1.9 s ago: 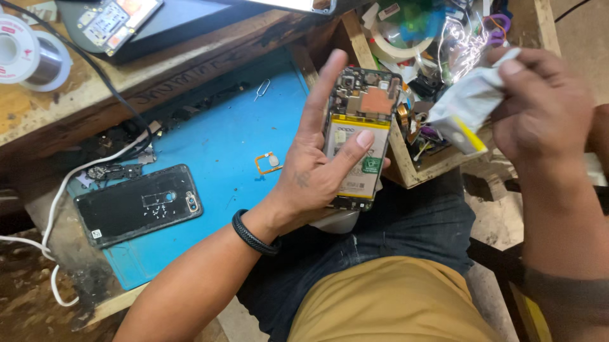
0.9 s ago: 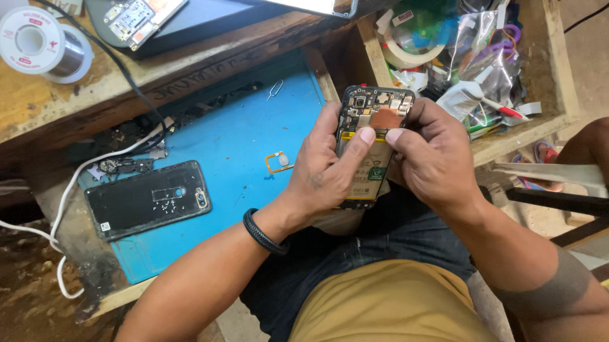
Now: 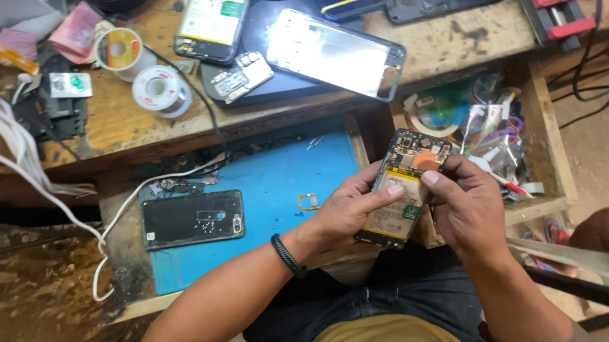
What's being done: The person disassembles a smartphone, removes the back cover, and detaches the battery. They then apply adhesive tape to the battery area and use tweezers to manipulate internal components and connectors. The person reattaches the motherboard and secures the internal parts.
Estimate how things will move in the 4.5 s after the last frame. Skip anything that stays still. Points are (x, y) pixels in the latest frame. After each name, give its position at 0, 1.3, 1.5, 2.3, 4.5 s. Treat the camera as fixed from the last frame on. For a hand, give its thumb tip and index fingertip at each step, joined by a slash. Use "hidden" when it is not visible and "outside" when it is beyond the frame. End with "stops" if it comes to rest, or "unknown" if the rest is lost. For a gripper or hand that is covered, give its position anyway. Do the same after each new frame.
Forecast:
opened OPPO phone with copper shield: (403, 188) (394, 181) (395, 181) (398, 189) (341, 224)
left hand: (400, 188)/(416, 168) (392, 174)/(409, 154) (390, 174)/(408, 154) (394, 182)/(409, 160) (332, 227)/(343, 191)
right hand: (434, 175)/(428, 163) (489, 42)/(493, 28) (484, 17)/(481, 1) outside (558, 152)/(560, 141)

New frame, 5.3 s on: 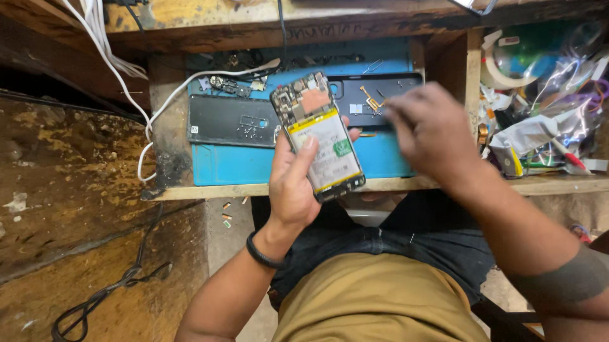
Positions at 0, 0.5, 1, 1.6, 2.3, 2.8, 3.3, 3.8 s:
opened OPPO phone with copper shield: (318, 138) (321, 135) (326, 135) (322, 126) (333, 133) stops
small gold flex cable: (371, 100) (372, 100) (374, 93) (313, 130) (314, 135) (326, 142) stops
left hand: (312, 140)/(317, 111) (317, 139)/(321, 112) (323, 141)/(329, 119) (302, 136)/(323, 112) (329, 152)/(328, 118) (334, 154)/(333, 121) (328, 151)/(332, 123) (319, 147)/(325, 124)
right hand: (389, 115)/(387, 104) (380, 94)/(390, 94) (387, 84)/(399, 84) (316, 158)/(313, 141) (349, 156)/(352, 134) (333, 131)/(370, 75) (328, 127)/(358, 76) (321, 124)/(353, 76)

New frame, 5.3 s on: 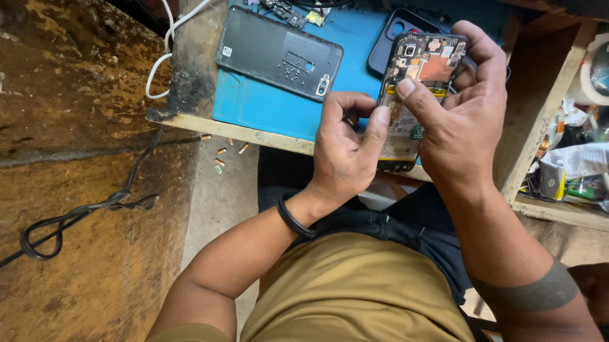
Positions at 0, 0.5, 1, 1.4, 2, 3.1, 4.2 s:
left hand: (384, 116)/(369, 103) (384, 116)/(371, 105) (382, 118)/(371, 104) (383, 118)/(368, 99) (394, 119)/(389, 96) (398, 121)/(389, 101) (388, 119)/(389, 95)
right hand: (403, 81)/(461, 23) (404, 80)/(455, 29) (404, 83)/(455, 30) (402, 81)/(455, 30) (403, 77)/(459, 33) (406, 86)/(443, 46) (432, 134)/(428, 107)

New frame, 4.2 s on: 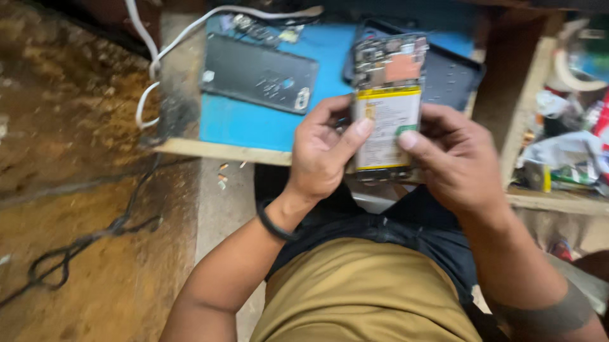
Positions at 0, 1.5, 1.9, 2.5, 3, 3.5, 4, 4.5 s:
opened OPPO phone with copper shield: (388, 107) outside hidden hidden hidden hidden hidden hidden
small gold flex cable: (368, 112) (573, 23) outside hidden hidden hidden hidden hidden
left hand: (361, 125)/(361, 101) (343, 127)/(353, 99) (342, 134)/(348, 105) (342, 136)/(349, 109) (479, 163)/(488, 146) outside outside outside
right hand: (405, 136)/(400, 109) (593, 109)/(586, 69) outside unknown

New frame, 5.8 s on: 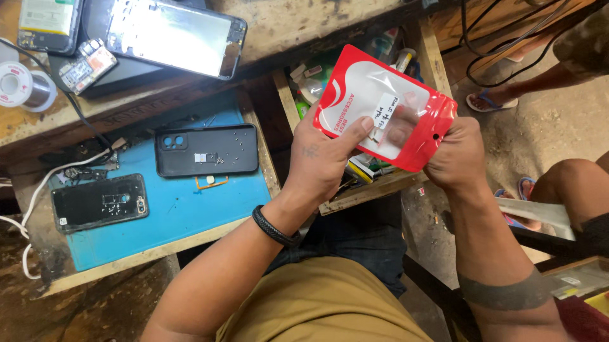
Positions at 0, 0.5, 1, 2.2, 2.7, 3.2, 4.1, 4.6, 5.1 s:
red and white plastic parts pouch: (385, 108) (387, 110) (392, 99) (383, 96) (362, 78) (402, 87) (381, 99) stops
opened phone with silver frame and battery: (48, 19) (48, 19) (48, 19) (48, 19) (55, 68) (61, 113) (222, 221) (216, 219) (216, 219)
tiny replacement flex cable: (373, 140) (376, 138) (381, 123) (382, 122) hidden hidden hidden hidden hidden
left hand: (370, 122)/(363, 97) (370, 124)/(363, 98) (356, 108)/(347, 101) (84, 81)/(37, 78) unknown
right hand: (395, 134)/(398, 111) (388, 137)/(396, 118) (424, 110)/(426, 100) (409, 136)/(405, 134) (372, 112)/(375, 110) (409, 120)/(415, 114) (286, 208)/(288, 199) (231, 241)/(227, 235) (347, 175)/(343, 167)

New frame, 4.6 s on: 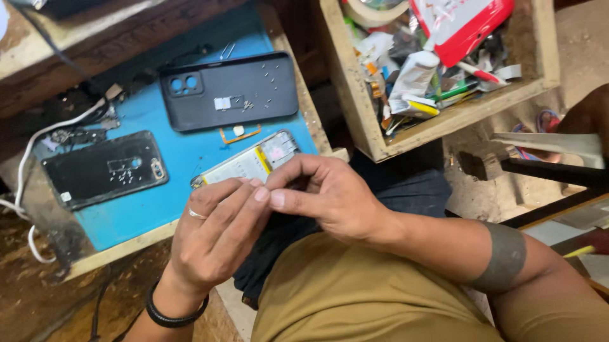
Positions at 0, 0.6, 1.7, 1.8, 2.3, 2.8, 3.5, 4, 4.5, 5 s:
flat metal cutter blade: hidden hidden hidden hidden (325, 178) (319, 183) (318, 184) (323, 179) (376, 147) (429, 137)
tiny replacement flex cable: hidden hidden hidden hidden (304, 170) (298, 171) (297, 172) (301, 175) (336, 169) (375, 148)
left hand: (262, 201)/(261, 188) (244, 178)/(236, 173) (260, 164)/(271, 167) (264, 166)/(276, 169) (288, 173)/(298, 173) (288, 179)/(296, 176) (286, 180)/(295, 178) (283, 178)/(296, 173) (315, 177)/(329, 183) (338, 178)/(346, 194)
right hand: (278, 196)/(271, 188) (414, 108)/(408, 97) unknown

